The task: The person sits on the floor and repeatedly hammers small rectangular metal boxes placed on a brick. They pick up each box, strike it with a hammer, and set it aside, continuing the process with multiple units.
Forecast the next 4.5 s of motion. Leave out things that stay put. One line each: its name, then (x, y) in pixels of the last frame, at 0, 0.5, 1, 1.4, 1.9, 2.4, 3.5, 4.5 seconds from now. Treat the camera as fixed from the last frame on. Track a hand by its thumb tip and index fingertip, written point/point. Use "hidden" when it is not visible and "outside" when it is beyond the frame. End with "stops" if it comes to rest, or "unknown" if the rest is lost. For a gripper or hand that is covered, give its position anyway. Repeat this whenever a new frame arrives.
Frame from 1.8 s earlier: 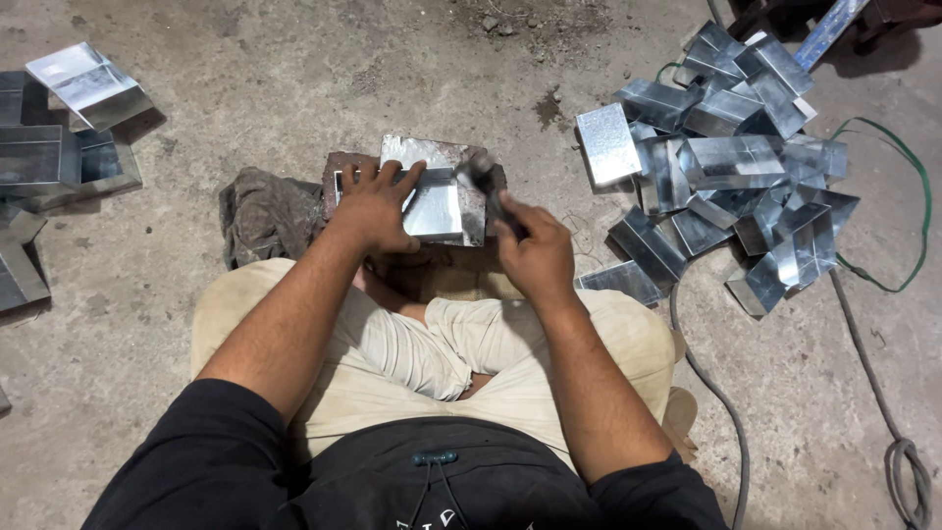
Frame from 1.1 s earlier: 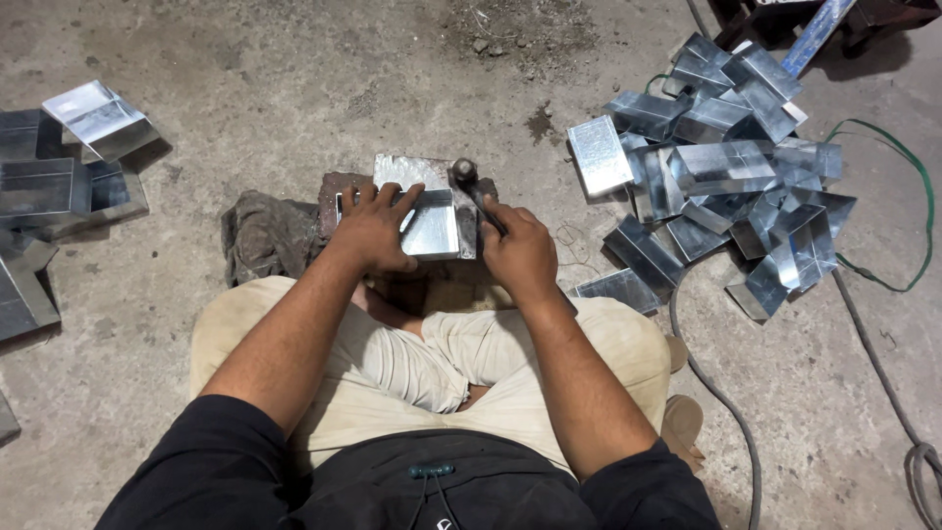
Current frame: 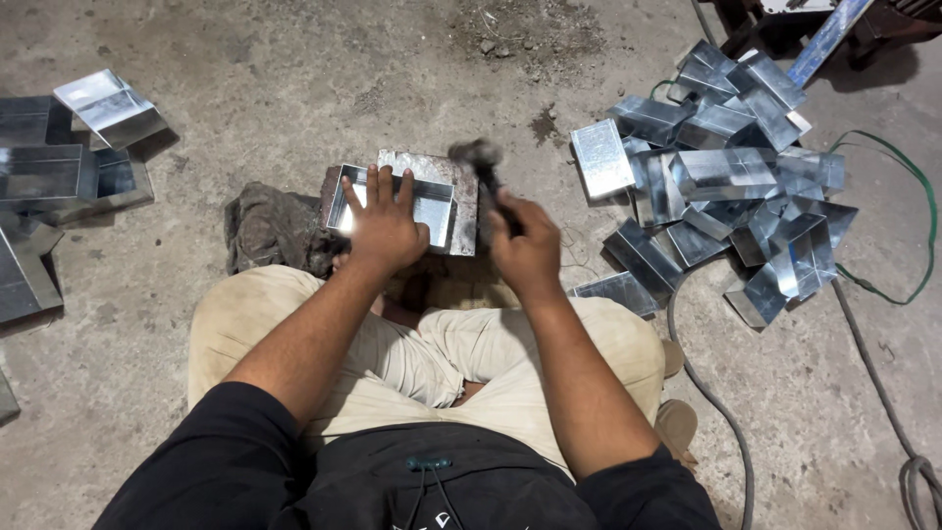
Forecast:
ball-peen hammer: (487, 177) (504, 211) (505, 221) (500, 216) (480, 197) (529, 187) (551, 160) (461, 215)
rectangular metal box: (391, 206) (402, 208) (394, 200) (378, 198) (386, 198) (424, 196) (414, 194) (810, 79)
left hand: (419, 224)/(401, 171) (394, 256)/(428, 188) (365, 205)/(352, 200) (376, 188)/(395, 163) (389, 195)/(403, 181) (396, 198)/(387, 165) (419, 186)/(429, 177) (621, 251)/(616, 236)
right hand: (492, 215)/(497, 193) (500, 234)/(509, 216) (495, 241)/(507, 225) (492, 241)/(500, 223) (483, 226)/(490, 201) (523, 218)/(540, 187) (541, 203)/(558, 180) (465, 253)/(478, 230)

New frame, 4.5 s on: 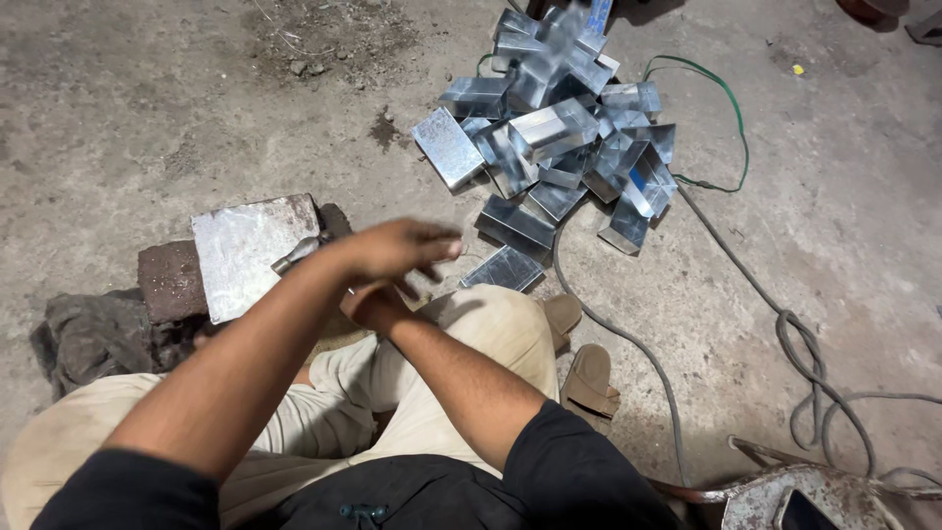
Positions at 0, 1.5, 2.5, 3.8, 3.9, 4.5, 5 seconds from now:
ball-peen hammer: (302, 258) (119, 265) stops
left hand: (456, 249)/(457, 232) outside (129, 377)/(92, 385) outside (39, 411)/(50, 418) outside outside
right hand: (332, 289)/(338, 262) (16, 494)/outside (16, 420)/outside outside outside outside outside

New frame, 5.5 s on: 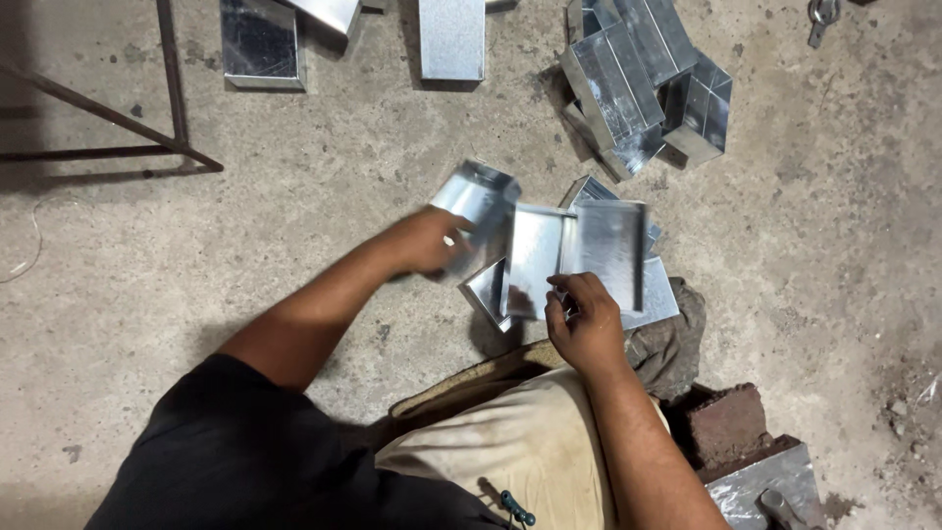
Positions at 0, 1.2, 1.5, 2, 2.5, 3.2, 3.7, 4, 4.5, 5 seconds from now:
shallow metal tray: (471, 216) (511, 215) stops
wide metal tray: (324, 12) (549, 163) (591, 249) stops
dark shiny metal box: (262, 41) (262, 41) (262, 41) (273, 25) (494, 230) (444, 281) stops
rectangular metal box: hidden outside outside outside outside (407, 34) (424, 20) (449, 18) (466, 247) (481, 357)
bright silver metal box: (452, 37) (452, 37) (452, 37) (452, 37) (452, 37) (452, 37) (452, 37) (452, 37) (452, 37) (513, 20)
left hand: (460, 251)/(465, 236) (497, 197)/(499, 211) (430, 116)/(396, 96) (311, 86)/(232, 42) (445, 271)/(442, 209) (454, 89)/(379, 42) (490, 92)/(432, 38) (463, 43)/(411, 26) (483, 251)/(465, 239) (537, 77)/(484, 10)

